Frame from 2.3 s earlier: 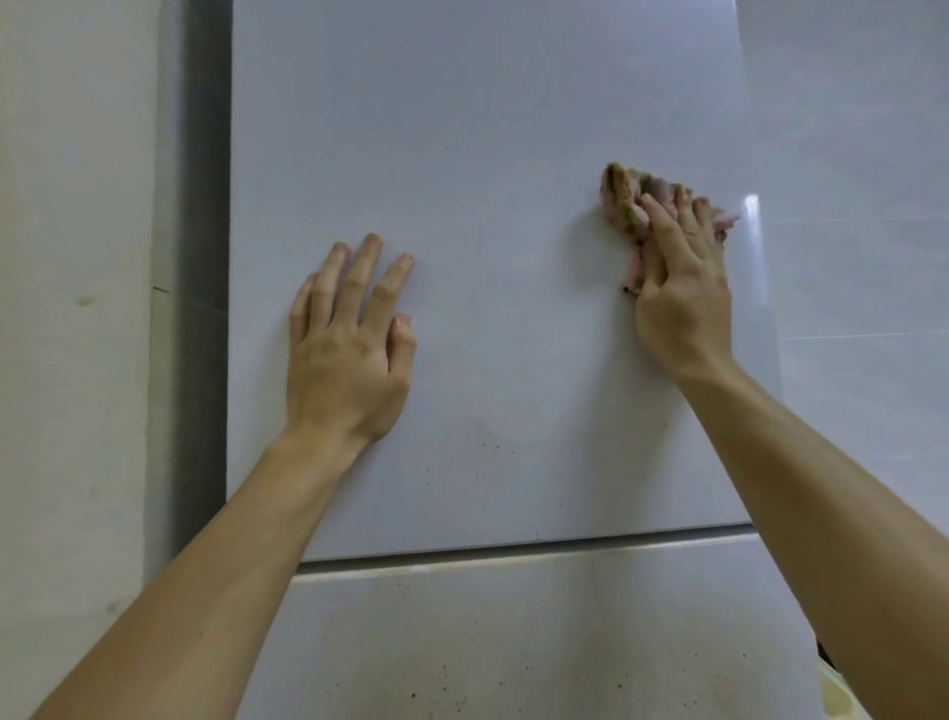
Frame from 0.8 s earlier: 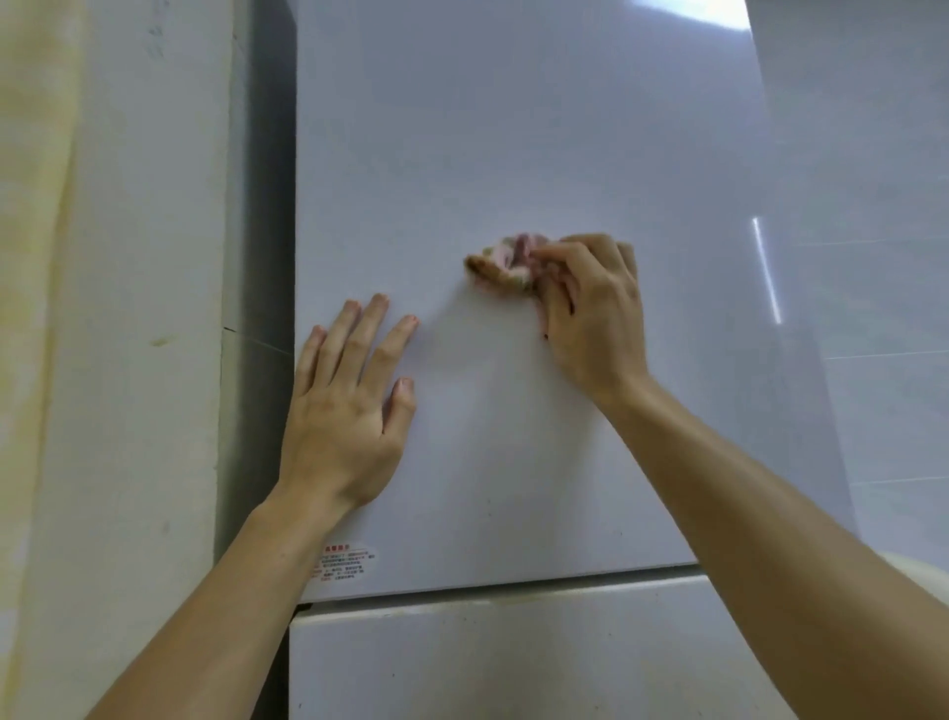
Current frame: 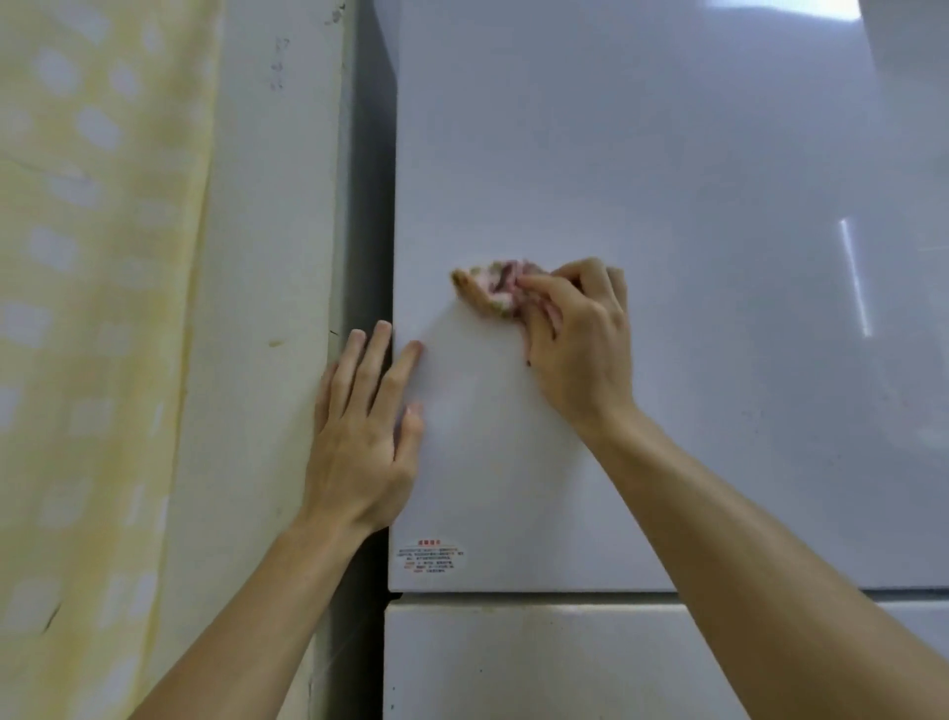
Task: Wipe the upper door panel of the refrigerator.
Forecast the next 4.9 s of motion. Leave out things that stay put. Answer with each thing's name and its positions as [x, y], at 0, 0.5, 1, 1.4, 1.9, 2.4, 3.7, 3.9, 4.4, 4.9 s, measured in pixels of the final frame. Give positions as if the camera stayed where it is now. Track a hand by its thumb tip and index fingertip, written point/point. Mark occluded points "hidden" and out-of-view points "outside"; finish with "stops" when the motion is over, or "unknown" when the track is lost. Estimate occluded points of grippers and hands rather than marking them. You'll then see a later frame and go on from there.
pink floral cleaning cloth: [509, 290] [399, 556] [467, 411] [560, 484] [538, 536] [581, 292] [620, 404] [648, 257] [676, 522] [726, 315]
left hand: [413, 403]/[410, 338] [349, 422]/[356, 352] [376, 416]/[376, 357] [456, 446]/[452, 381] [478, 429]/[478, 377] [491, 424]/[488, 368] [506, 410]/[495, 359] [507, 408]/[497, 356] [586, 434]/[568, 362] [596, 433]/[575, 363]
right hand: [532, 298]/[527, 284] [439, 572]/[420, 549] [499, 419]/[487, 408] [593, 489]/[584, 469] [574, 539]/[562, 517] [602, 305]/[599, 290] [671, 422]/[648, 383] [691, 280]/[671, 240] [722, 543]/[693, 500] [761, 326]/[728, 300]

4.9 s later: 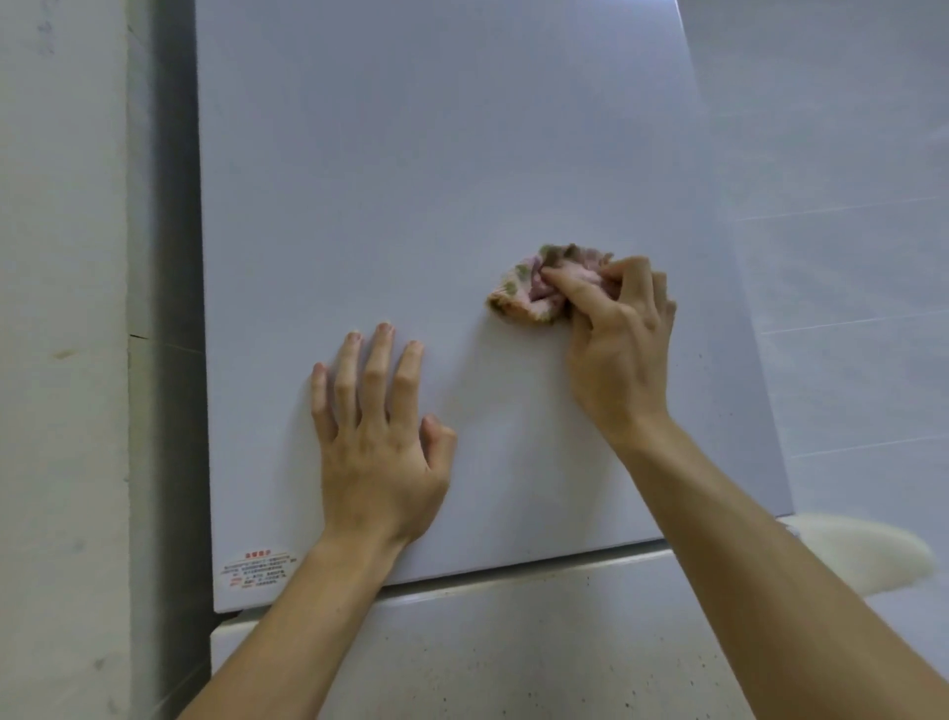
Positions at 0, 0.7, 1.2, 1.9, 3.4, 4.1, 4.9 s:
pink floral cleaning cloth: [552, 285] [616, 276] [666, 496] [724, 453] [592, 505] [538, 577] [430, 450]
left hand: [427, 415]/[406, 345] [508, 403]/[490, 332] [531, 403]/[526, 333] [559, 397]/[549, 329] [559, 470]/[576, 454] [473, 491]/[469, 493] [384, 444]/[387, 425]
right hand: [581, 293]/[553, 270] [639, 288]/[620, 259] [696, 507]/[673, 477] [740, 470]/[725, 433] [573, 534]/[636, 443] [592, 426]/[572, 497] [420, 475]/[414, 443]

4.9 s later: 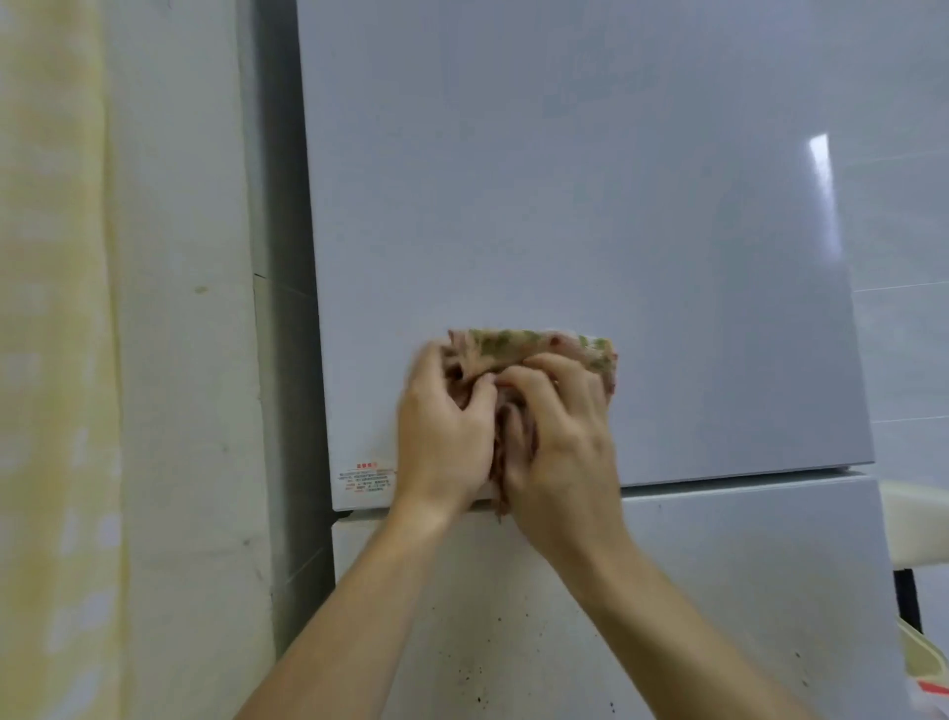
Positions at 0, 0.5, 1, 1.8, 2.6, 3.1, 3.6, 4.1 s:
pink floral cleaning cloth: [522, 383] [458, 345] [398, 419] [418, 381] [562, 370] [638, 253] [692, 400] [734, 184]
left hand: [480, 376]/[482, 360] [358, 350]/[346, 302] [288, 348]/[274, 287] [334, 365]/[326, 313] [445, 367]/[432, 307] [478, 369]/[456, 299] [547, 372]/[530, 305] [585, 369]/[570, 300]
right hand: [514, 404]/[508, 376] [408, 360]/[426, 292] [355, 435]/[365, 367] [382, 393]/[393, 331] [535, 384]/[541, 324] [611, 259]/[614, 208] [662, 415]/[668, 353] [702, 198]/[721, 141]

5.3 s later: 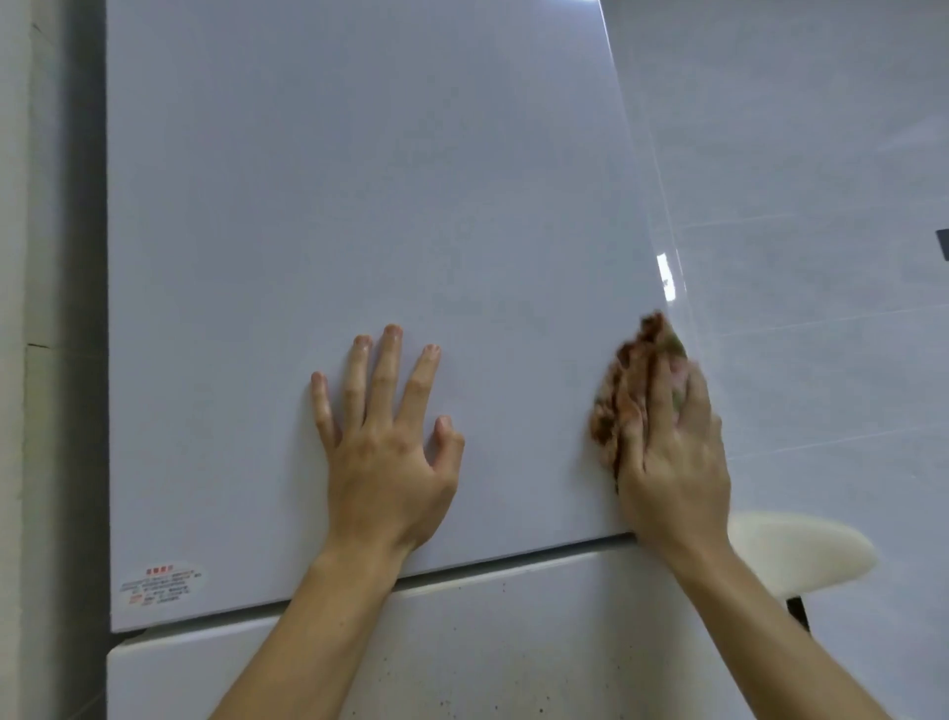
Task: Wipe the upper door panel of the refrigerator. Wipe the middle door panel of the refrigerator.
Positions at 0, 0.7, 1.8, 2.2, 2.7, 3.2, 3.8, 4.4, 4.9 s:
pink floral cleaning cloth: [641, 398] [442, 462] [207, 558] [302, 541] [576, 513] [667, 569] [299, 650] [222, 672] outside
left hand: [439, 414]/[423, 346] [332, 471]/[334, 392] [97, 557]/[99, 480] [228, 538]/[209, 465] [362, 517]/[348, 444] [293, 552]/[286, 470] [125, 594]/[120, 512] [109, 658]/[74, 581] [85, 704]/[60, 623]
right hand: [638, 408]/[662, 358] [400, 480]/[411, 411] [135, 599]/[157, 508] [267, 571]/[264, 501] [556, 531]/[568, 464] [670, 603]/[666, 546] [265, 652]/[266, 607] [172, 681]/[209, 610] outside

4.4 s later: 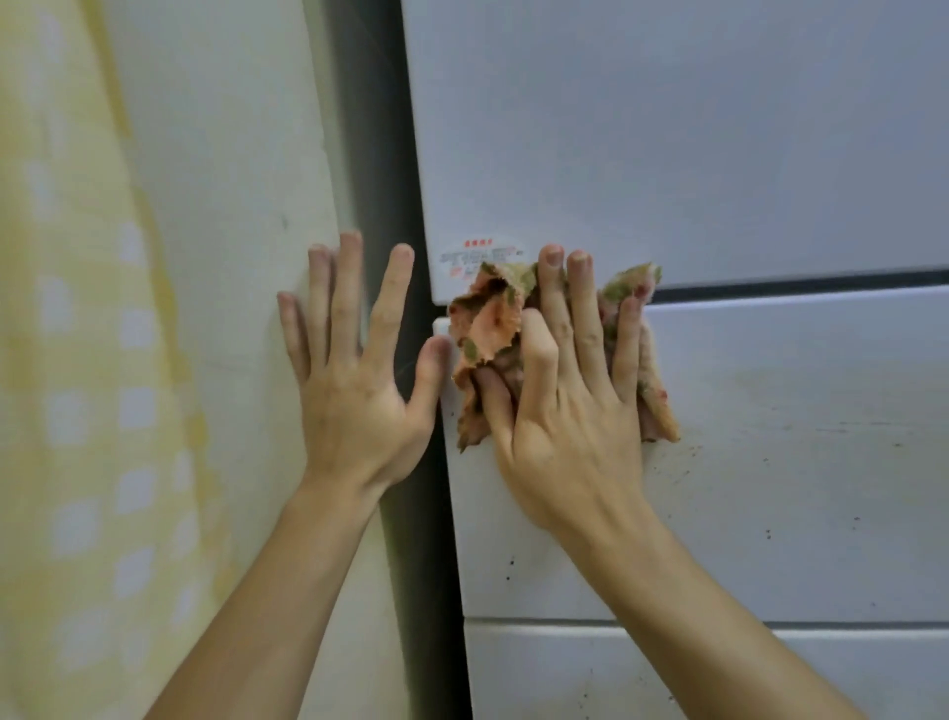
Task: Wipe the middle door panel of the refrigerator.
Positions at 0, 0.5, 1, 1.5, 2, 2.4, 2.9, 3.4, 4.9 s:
pink floral cleaning cloth: [552, 350] [525, 486] [503, 387] [494, 523] [481, 416] [480, 566] [486, 586] [564, 354] [637, 543]
left hand: [435, 325]/[391, 244] [415, 364]/[386, 284] [371, 392]/[354, 318] [366, 410]/[333, 335] [358, 412]/[346, 346] [349, 412]/[344, 344] [352, 421]/[341, 356] [434, 422]/[423, 349] [505, 450]/[508, 374]
right hand: [498, 354]/[534, 289] [489, 497]/[493, 435] [483, 385]/[491, 353] [486, 542]/[470, 486] [465, 415]/[476, 386] [487, 554]/[463, 532] [503, 569]/[496, 575] [602, 351]/[576, 332] [666, 530]/[643, 512]

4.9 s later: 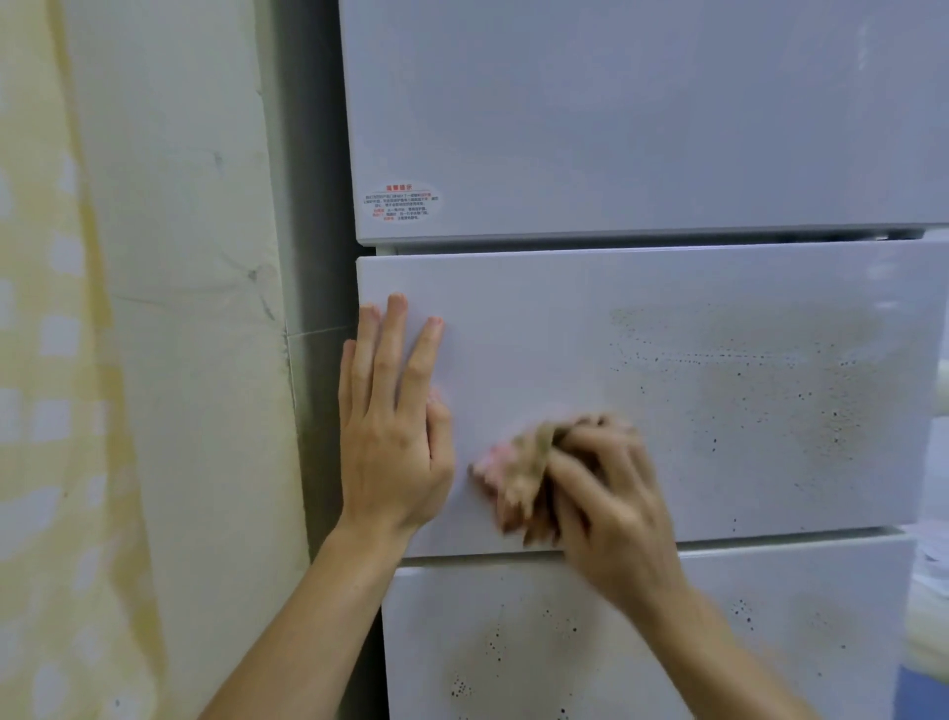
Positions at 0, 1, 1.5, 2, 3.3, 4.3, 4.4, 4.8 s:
pink floral cleaning cloth: [540, 477] [599, 409] [613, 513] [675, 282] [699, 480] [729, 343] [730, 338] [738, 483]
left hand: [420, 388]/[423, 315] [472, 383]/[481, 315] [495, 389]/[506, 321] [563, 398]/[547, 319] [593, 405]/[591, 323] [604, 408]/[588, 320] [620, 410]/[588, 325] [648, 413]/[609, 329]
right hand: [564, 463]/[545, 449] [619, 399]/[600, 383] [623, 512]/[611, 489] [705, 283]/[676, 252] [686, 488]/[707, 451] [749, 346]/[742, 317] [754, 344]/[745, 309] [746, 482]/[745, 456]

